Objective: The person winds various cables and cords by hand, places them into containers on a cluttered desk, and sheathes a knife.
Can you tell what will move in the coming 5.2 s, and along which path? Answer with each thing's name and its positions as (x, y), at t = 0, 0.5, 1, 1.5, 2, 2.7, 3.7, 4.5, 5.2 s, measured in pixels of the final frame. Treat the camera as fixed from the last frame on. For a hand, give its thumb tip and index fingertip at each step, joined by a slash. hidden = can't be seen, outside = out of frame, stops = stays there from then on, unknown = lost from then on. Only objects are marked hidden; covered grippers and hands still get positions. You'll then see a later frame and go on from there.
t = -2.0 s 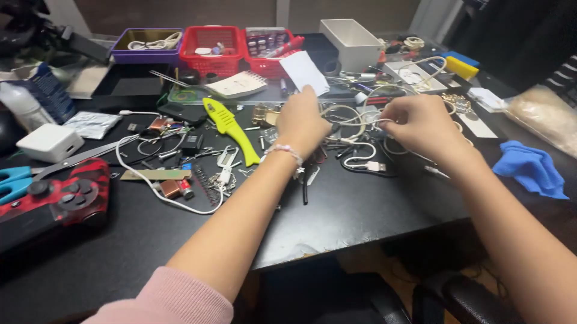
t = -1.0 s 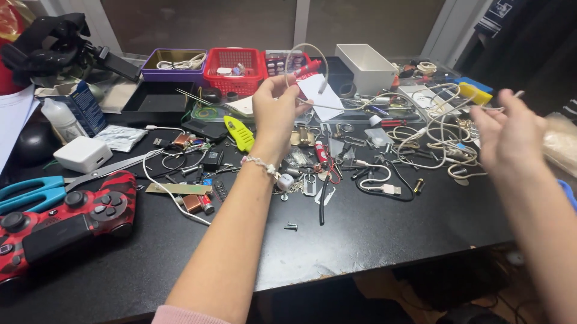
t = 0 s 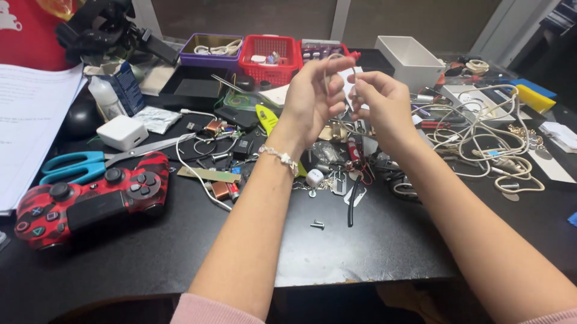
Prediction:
beige cable: (347, 81) (349, 76) (340, 116) (364, 102) (364, 81) (391, 98) (339, 64) (233, 53) (242, 38)
left hand: (329, 61)/(356, 61) (320, 56)/(348, 52) (287, 60)/(306, 59) (374, 75)/(372, 99) (331, 49)/(341, 68) (380, 69)/(351, 82) (257, 49)/(276, 55) (192, 25)/(212, 37) outside
right hand: (356, 83)/(347, 81) (361, 79)/(358, 77) (347, 107)/(356, 131) (373, 82)/(383, 94) (388, 94)/(388, 96) (409, 69)/(414, 82) (423, 80)/(408, 90) (427, 81)/(422, 68) (298, 72)/(300, 83)

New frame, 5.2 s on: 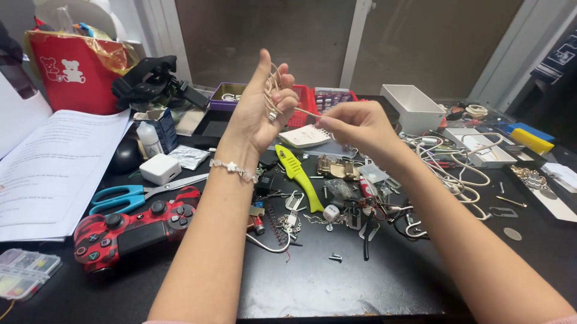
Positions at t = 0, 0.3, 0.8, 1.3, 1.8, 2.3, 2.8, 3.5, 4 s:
beige cable: (274, 97) (270, 105) (314, 120) (304, 118) (314, 121) (322, 125) (292, 108) (260, 115) (323, 130)
left hand: (264, 51)/(284, 68) (240, 54)/(265, 67) (345, 122)/(331, 132) (327, 105)/(315, 126) (326, 115)/(319, 126) (338, 123)/(327, 130) (315, 98)/(306, 116) (241, 94)/(262, 108) (335, 123)/(334, 149)
right hand: (318, 123)/(319, 131) (325, 130)/(332, 140) (324, 125)/(328, 131) (325, 130)/(330, 126) (334, 117)/(328, 116) (337, 118)/(328, 112) (342, 133)/(335, 136) (325, 147)/(323, 145) (336, 133)/(349, 136)

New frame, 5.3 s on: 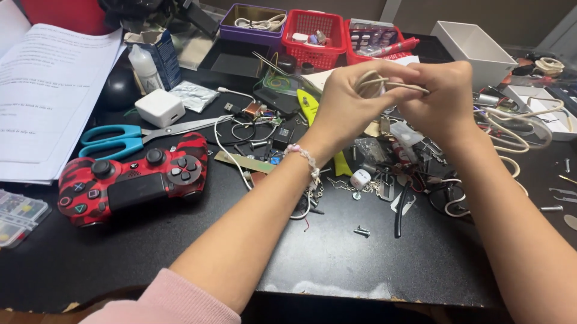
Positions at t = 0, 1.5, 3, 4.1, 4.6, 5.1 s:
beige cable: (373, 84) (333, 54) (334, 68) (380, 99) (399, 93) (399, 81)
left hand: (418, 94)/(417, 79) (381, 60)/(340, 70) (359, 47)/(348, 80) (354, 41)/(399, 99) (395, 121)/(381, 98) (393, 99)/(393, 106)
right hand: (408, 89)/(406, 97) (406, 43)/(386, 57) (360, 87)/(361, 78) (370, 78)/(379, 89) (382, 72)/(387, 84) (393, 56)/(391, 71)

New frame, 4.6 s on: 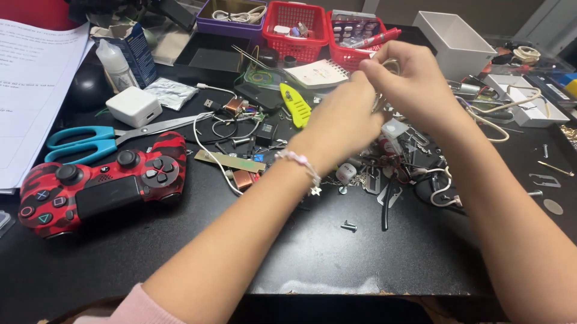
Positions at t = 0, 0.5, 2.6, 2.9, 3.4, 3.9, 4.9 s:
beige cable: (383, 86) (383, 73) (239, 27) (267, 17) outside (328, 23) (353, 45)
yellow rubber band: hidden hidden hidden (279, 14) (304, 36) (331, 42) (366, 38)
left hand: (380, 114)/(366, 91) (377, 92)/(378, 99) (253, 26)/(260, 41) (273, 28)/(270, 40) (261, 10)/(250, 35) (324, 45)/(329, 69) (337, 46)/(339, 55)
right hand: (365, 64)/(371, 76) (376, 47)/(374, 64) outside outside (348, 48)/(344, 75) (366, 34)/(342, 47) (387, 16)/(350, 50)

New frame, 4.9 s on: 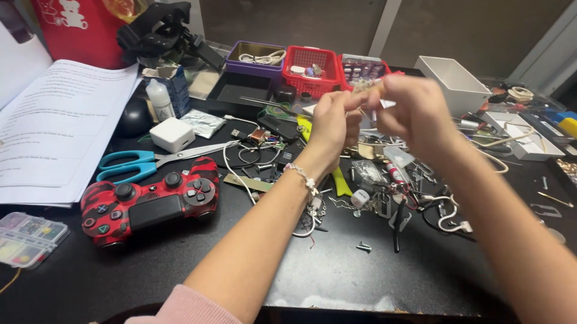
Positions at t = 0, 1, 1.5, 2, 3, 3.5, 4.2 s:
beige cable: (362, 92) (353, 108) (361, 106) (375, 121) (298, 72) (257, 59) (251, 62)
yellow rubber band: (374, 88) (368, 101) (365, 107) (376, 122) hidden hidden hidden
left hand: (349, 92)/(350, 98) (355, 98)/(353, 107) (359, 98)/(344, 119) (371, 119)/(365, 121) (287, 100)/(266, 82) (263, 96)/(260, 90) (262, 98)/(264, 89)
right hand: (391, 73)/(361, 96) (361, 88)/(344, 101) (385, 97)/(385, 107) (376, 130)/(373, 118) (307, 60)/(309, 57) (265, 61)/(254, 48) (267, 71)/(254, 56)

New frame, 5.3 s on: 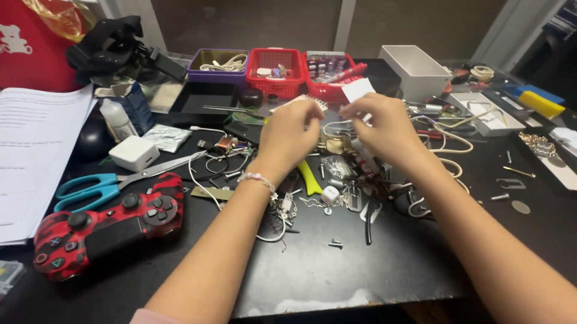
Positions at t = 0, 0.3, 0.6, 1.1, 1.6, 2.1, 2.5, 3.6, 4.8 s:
thin white cable: (347, 121) (354, 128) (350, 84) (342, 112) (365, 138) (361, 116) (355, 98) (340, 131) (316, 78)
left hand: (311, 121)/(320, 122) (322, 132)/(327, 129) (333, 99)/(345, 119) (334, 115)/(357, 87) (352, 94)/(350, 96) (358, 126)/(362, 124) (334, 103)/(344, 99) (319, 87)/(325, 82) (255, 49)/(248, 69)
right hand: (354, 118)/(340, 117) (369, 125)/(372, 126) (374, 87)/(370, 113) (344, 108)/(369, 127) (347, 138)/(372, 148) (355, 113)/(355, 112) (375, 100)/(365, 111) (357, 121)/(358, 122) (411, 95)/(420, 98)

